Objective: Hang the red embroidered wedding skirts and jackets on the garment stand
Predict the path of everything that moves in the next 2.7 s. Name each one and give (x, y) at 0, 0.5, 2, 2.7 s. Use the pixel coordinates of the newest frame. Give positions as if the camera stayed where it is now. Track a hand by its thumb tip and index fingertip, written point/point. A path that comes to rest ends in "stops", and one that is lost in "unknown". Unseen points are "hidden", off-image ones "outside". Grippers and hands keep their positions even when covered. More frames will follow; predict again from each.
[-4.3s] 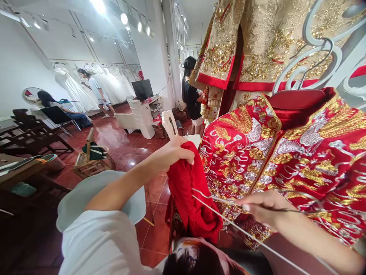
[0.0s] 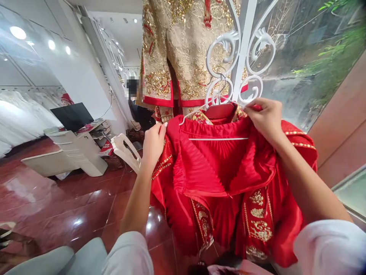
red embroidered skirt: (223, 187) (216, 184) (225, 174) (219, 173)
white wire hanger: (218, 116) (214, 116) (227, 120) (212, 115)
left hand: (166, 127)/(166, 136) (179, 131)/(172, 134) (243, 104)/(239, 110) (252, 127)/(254, 117)
right hand: (243, 110)/(243, 112) (248, 121)/(248, 118) (278, 85)/(280, 104) (283, 150)/(289, 131)

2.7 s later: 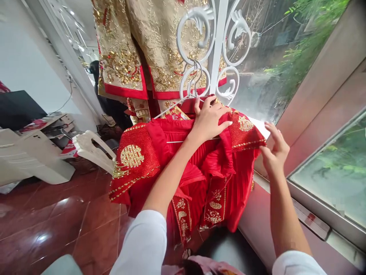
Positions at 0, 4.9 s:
red embroidered skirt: (197, 172) (178, 172)
left hand: (229, 123)/(231, 112) (24, 109)/(45, 128)

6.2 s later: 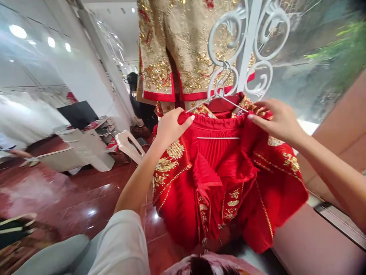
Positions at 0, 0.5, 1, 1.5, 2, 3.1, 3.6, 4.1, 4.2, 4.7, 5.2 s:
red embroidered skirt: (223, 176) (225, 176) (228, 176) (227, 168) (227, 168) (233, 166) (231, 163) (229, 164) stops
left hand: (193, 118)/(185, 119) (178, 111)/(177, 126) (200, 155)/(187, 138) (203, 184)/(203, 192) (218, 182)/(221, 191) (240, 202)/(244, 191) (227, 191)/(225, 196) (226, 191)/(230, 201) (224, 192)/(229, 201) (219, 188)/(222, 185) (224, 199)/(226, 199)
right hand: (249, 117)/(251, 108) (268, 103)/(277, 116) (251, 143)/(262, 124) (246, 180)/(248, 190) (236, 186)/(233, 191) (243, 187)/(239, 205) (243, 199)/(247, 213) (240, 190)/(237, 188) (238, 190)/(236, 189) (237, 192)/(233, 195) (237, 191)/(232, 197)

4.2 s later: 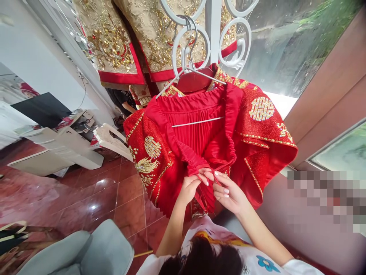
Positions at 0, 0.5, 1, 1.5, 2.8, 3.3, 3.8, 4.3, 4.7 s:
red embroidered skirt: (207, 150) (208, 150) (208, 152) (209, 149) (209, 162) (206, 165) (207, 160) (206, 163) (205, 162)
left hand: (203, 178)/(208, 186) (198, 175)/(201, 172) (204, 184)/(207, 184) (195, 218)/(184, 216) (185, 173)/(170, 179) (122, 147)/(122, 149) (131, 172)/(124, 176) (200, 139)/(195, 138) (194, 139)/(196, 140)
right hand: (214, 175)/(213, 175) (213, 178)/(210, 181) (213, 177)/(210, 182) (214, 184)/(215, 193) (227, 156)/(250, 164) (254, 110)/(263, 119) (267, 124)/(288, 90) (217, 124)/(214, 124) (214, 131)/(211, 131)

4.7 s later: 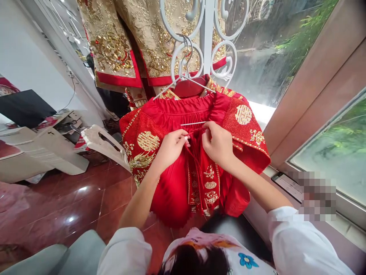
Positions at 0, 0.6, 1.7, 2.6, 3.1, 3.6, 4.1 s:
red embroidered skirt: (197, 160) (198, 161) (196, 162) (196, 167) stops
left hand: (188, 139)/(190, 140) (156, 112)/(153, 124) (192, 98)/(189, 101) (172, 110)/(176, 110) (180, 105)/(176, 104) (185, 107)/(182, 100) (176, 105)/(172, 99)
right hand: (206, 132)/(203, 132) (227, 98)/(236, 107) (193, 97)/(188, 97) (212, 105)/(215, 107) (210, 106)/(214, 105) (202, 114)/(213, 119) (215, 101)/(212, 101)

